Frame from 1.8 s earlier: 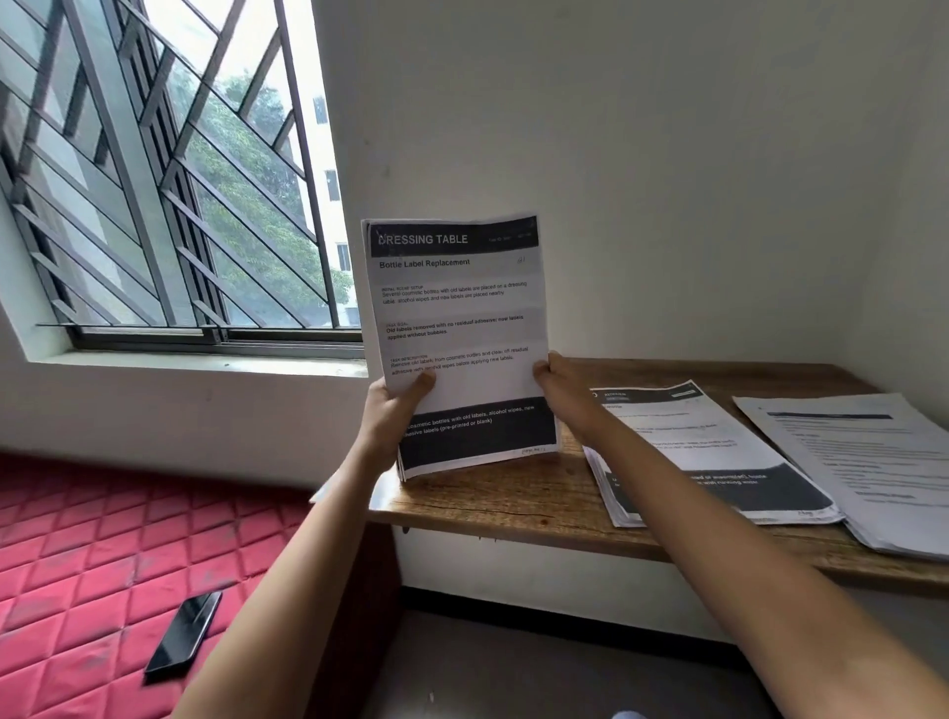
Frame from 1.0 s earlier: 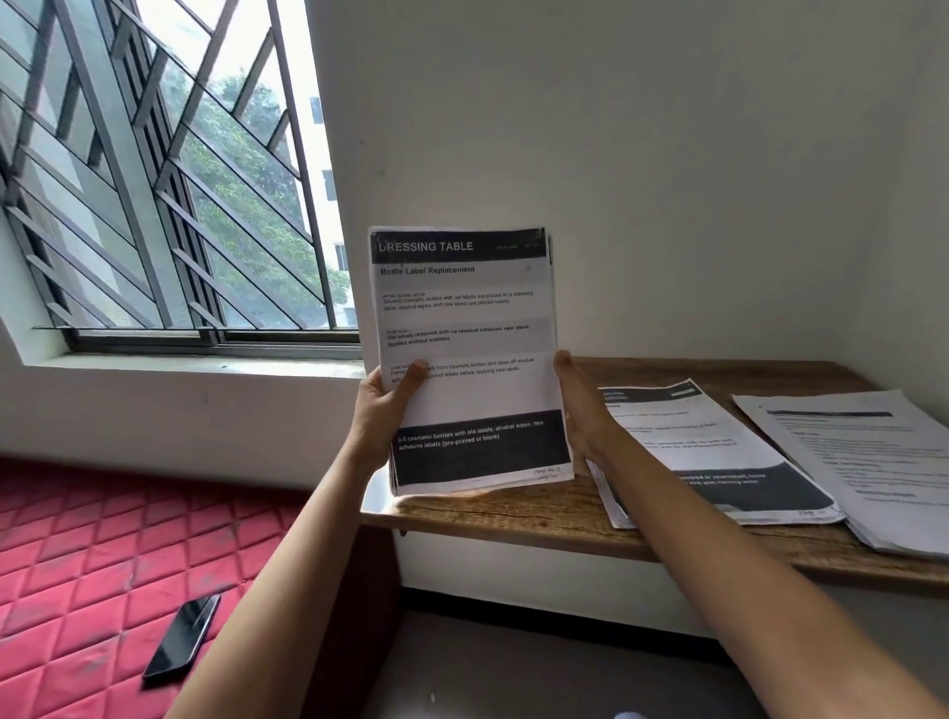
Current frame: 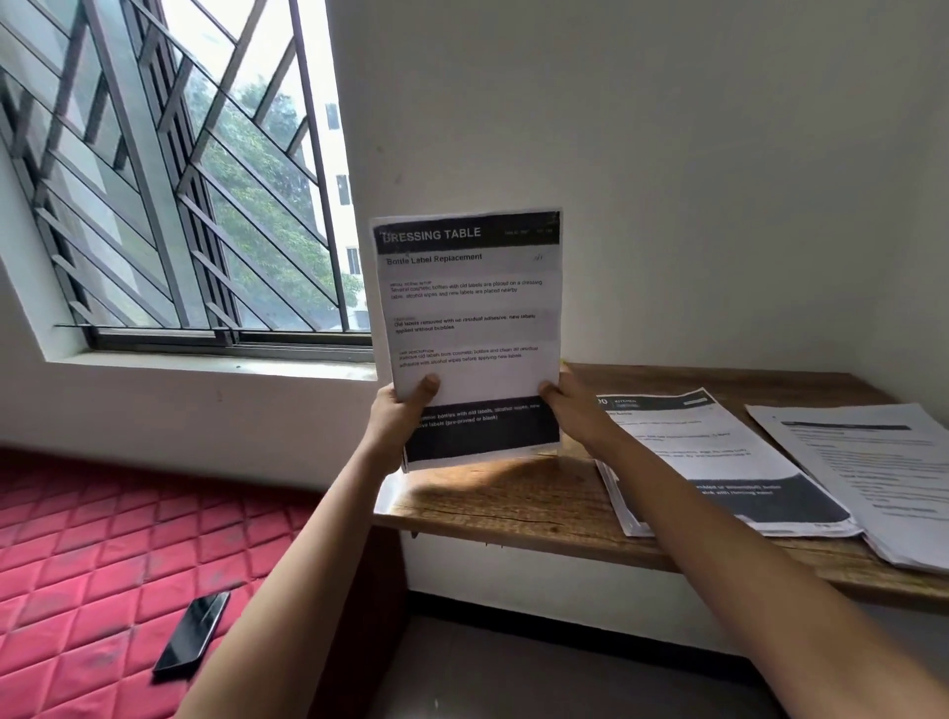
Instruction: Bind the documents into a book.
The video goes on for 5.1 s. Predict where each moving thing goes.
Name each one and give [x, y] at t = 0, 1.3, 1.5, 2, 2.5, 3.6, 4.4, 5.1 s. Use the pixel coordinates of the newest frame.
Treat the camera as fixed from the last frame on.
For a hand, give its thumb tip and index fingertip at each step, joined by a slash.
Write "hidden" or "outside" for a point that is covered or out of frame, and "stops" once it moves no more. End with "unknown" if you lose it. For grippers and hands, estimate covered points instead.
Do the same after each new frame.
"Dressing Table" paper stack: [472, 338] [474, 446] [472, 447] [482, 446] stops
left hand: [441, 372]/[439, 382] [376, 485]/[383, 501] [371, 486]/[381, 499] [447, 454]/[443, 428] [458, 472]/[420, 439] [442, 462]/[415, 453] [456, 427]/[437, 408] [453, 430]/[431, 410]
right hand: [542, 381]/[530, 371] [551, 450]/[551, 444] [548, 458]/[556, 441] [466, 473]/[480, 443] [473, 474]/[509, 439] [512, 436]/[528, 413] [512, 437]/[527, 413] [477, 422]/[520, 402]

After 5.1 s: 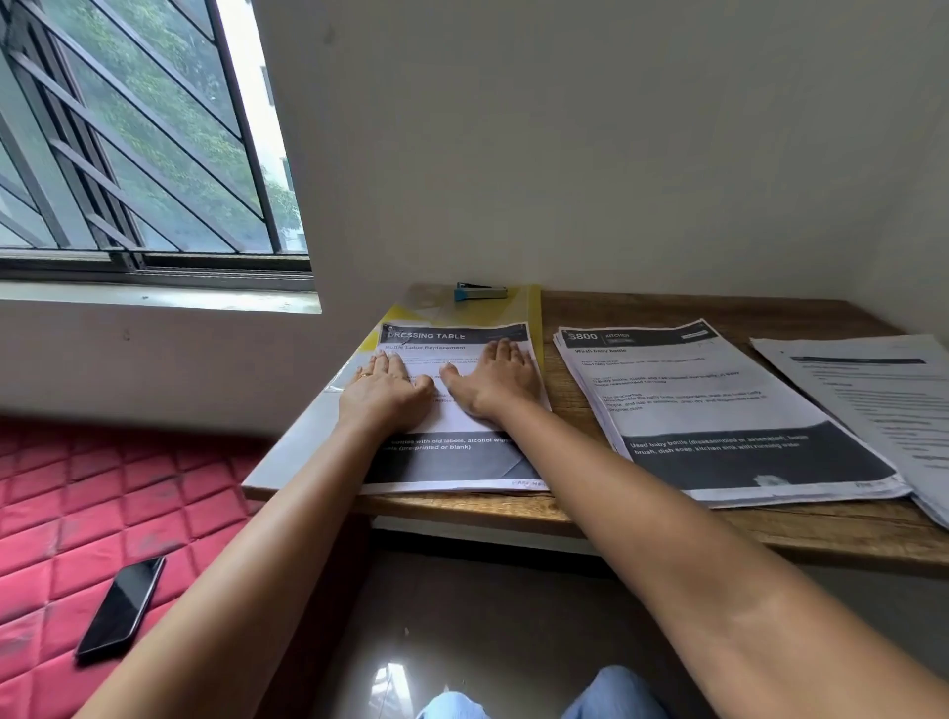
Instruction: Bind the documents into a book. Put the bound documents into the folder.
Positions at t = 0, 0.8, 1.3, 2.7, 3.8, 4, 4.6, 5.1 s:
"3800 Kitchen" paper stack: [697, 408] [697, 408] [697, 408] [718, 420] [809, 453] [811, 455] [794, 454] [794, 454]
left hand: [417, 375]/[388, 351] [424, 379]/[390, 352] [478, 309]/[452, 323] [657, 402]/[591, 373] [704, 498]/[683, 443] [703, 493]/[683, 447] [415, 357]/[374, 349] [368, 390]/[358, 389]
right hand: [447, 366]/[498, 340] [488, 413]/[528, 377] [638, 316]/[634, 315] [755, 396]/[763, 384] [731, 505]/[703, 456] [731, 503]/[704, 463] [596, 368]/[581, 369] [533, 367]/[533, 369]

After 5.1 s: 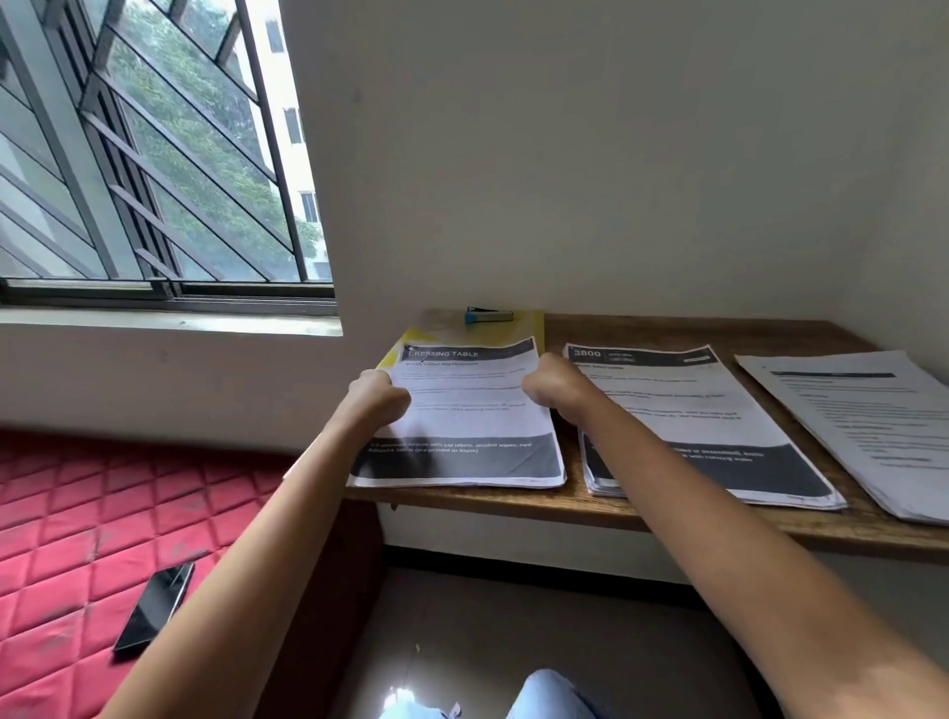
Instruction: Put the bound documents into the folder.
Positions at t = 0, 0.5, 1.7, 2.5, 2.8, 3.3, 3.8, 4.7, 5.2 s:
"Dressing Table" paper stack: [464, 411] [454, 373] [445, 300] [448, 291] [451, 290] [459, 313] [492, 428] [493, 426] [484, 415]
left hand: [388, 400]/[379, 400] [383, 371]/[394, 355] [350, 255]/[367, 259] [317, 136]/[342, 137] [335, 128]/[342, 137] [345, 153]/[358, 141] [399, 318]/[408, 313] [422, 352]/[423, 344] [419, 350]/[425, 343]
right hand: [533, 379]/[533, 382] [521, 341]/[512, 335] [530, 318]/[510, 301] [533, 244]/[523, 234] [529, 153]/[515, 146] [537, 155]/[524, 147] [534, 315]/[529, 303] [490, 313]/[493, 293] [489, 324]/[495, 321]

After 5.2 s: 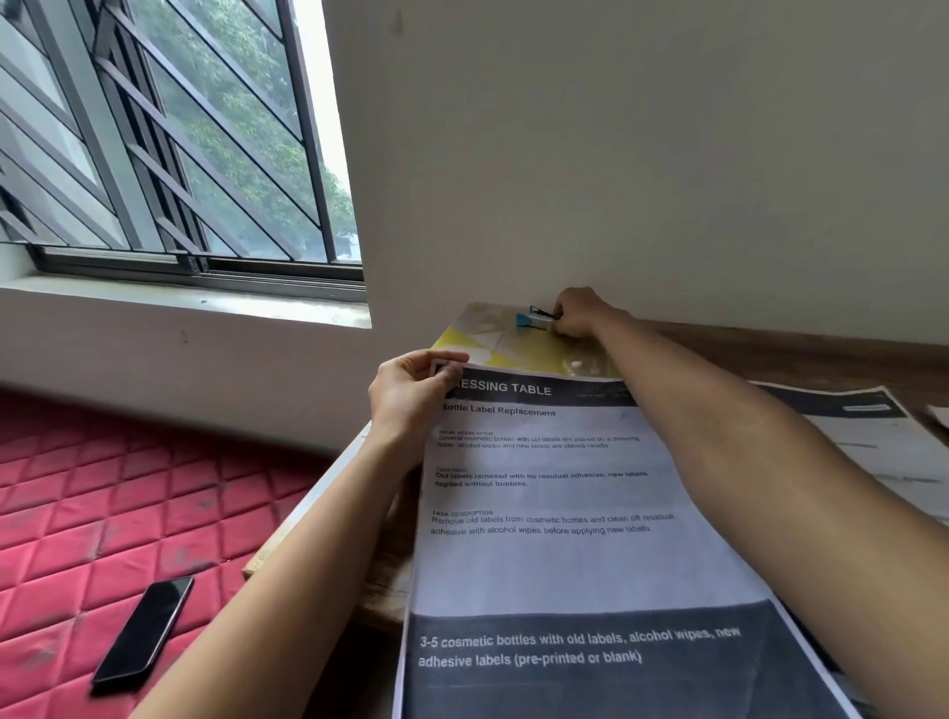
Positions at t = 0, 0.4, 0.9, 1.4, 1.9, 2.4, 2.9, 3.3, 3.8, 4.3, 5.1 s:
"Dressing Table" paper stack: [564, 519] [590, 553] [602, 606] [581, 590] [584, 588] [586, 584] [588, 584] [593, 600] [585, 589] [582, 572] [508, 613]
small blue stapler: [540, 319] [542, 283] [511, 301] [488, 334] [479, 347] [477, 343] [478, 345] [477, 342] [473, 344] [519, 292] [591, 371]
left hand: [459, 368]/[468, 360] [463, 369]/[468, 361] [468, 370]/[473, 361] [469, 363]/[467, 356] [465, 368]/[468, 362] [445, 361]/[448, 360] [447, 359]/[451, 358] [483, 350]/[468, 383] [480, 373]/[460, 395] [466, 404]/[463, 388] [448, 366]/[431, 326]
right hand: [550, 330]/[558, 325] [545, 284]/[548, 278] [515, 258]/[509, 280] [485, 295]/[478, 319] [473, 309]/[471, 335] [474, 310]/[470, 334] [469, 307]/[467, 333] [467, 306]/[468, 333] [465, 310]/[464, 334] [526, 256]/[519, 266] [565, 328]/[561, 330]

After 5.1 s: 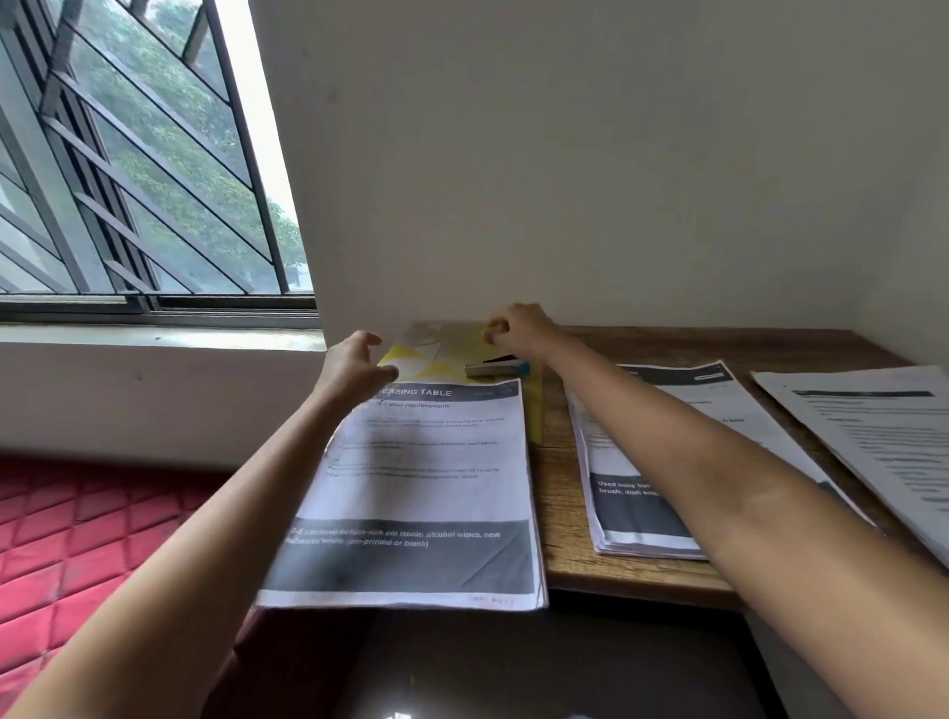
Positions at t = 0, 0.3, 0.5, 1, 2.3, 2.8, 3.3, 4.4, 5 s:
"3800 Kitchen" paper stack: [638, 474] [638, 474] [638, 474] [695, 464] [723, 304] [756, 301] [766, 305] [754, 311] [744, 321]
left hand: [394, 372]/[378, 341] [473, 364]/[460, 339] [542, 389]/[538, 372] [652, 413]/[608, 390] [617, 252]/[608, 245] [618, 123]/[635, 107] [613, 122]/[653, 104] [614, 128]/[650, 117] [597, 140]/[627, 130]
right hand: [487, 335]/[485, 337] [601, 319]/[611, 321] [694, 364]/[699, 363] [728, 419]/[743, 399] [790, 293]/[783, 257] [853, 170]/[829, 154] [866, 158]/[847, 138] [887, 122]/[854, 137] [797, 298]/[760, 299]

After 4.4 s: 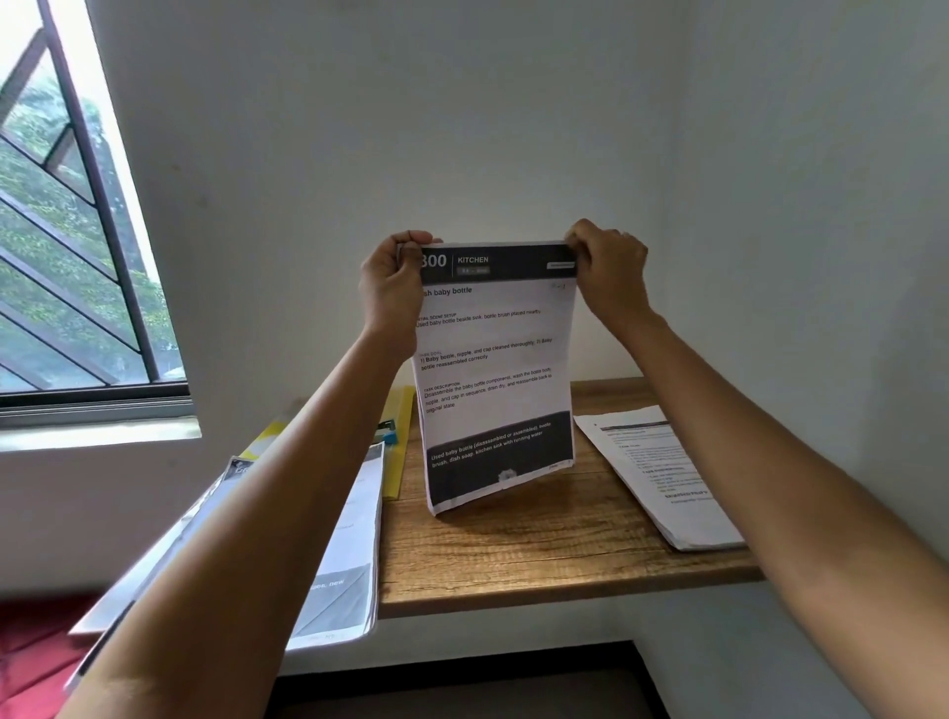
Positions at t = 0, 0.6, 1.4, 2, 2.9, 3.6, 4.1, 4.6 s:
"3800 Kitchen" paper stack: [495, 374] [496, 380] [509, 368] [507, 414] [494, 480] [499, 497] [508, 504] [508, 524]
left hand: [411, 249]/[430, 244] [403, 255]/[420, 251] [434, 403]/[441, 414] [428, 466]/[437, 480] [394, 382]/[412, 386] [397, 408]/[411, 409] [400, 408]/[413, 404] [402, 416]/[413, 414]
right hand: [585, 246]/[571, 254] [563, 359]/[543, 361] [580, 377]/[564, 380] [585, 408]/[574, 417] [565, 459]/[550, 466] [561, 460]/[551, 468] [498, 372]/[496, 371] [372, 402]/[364, 397]

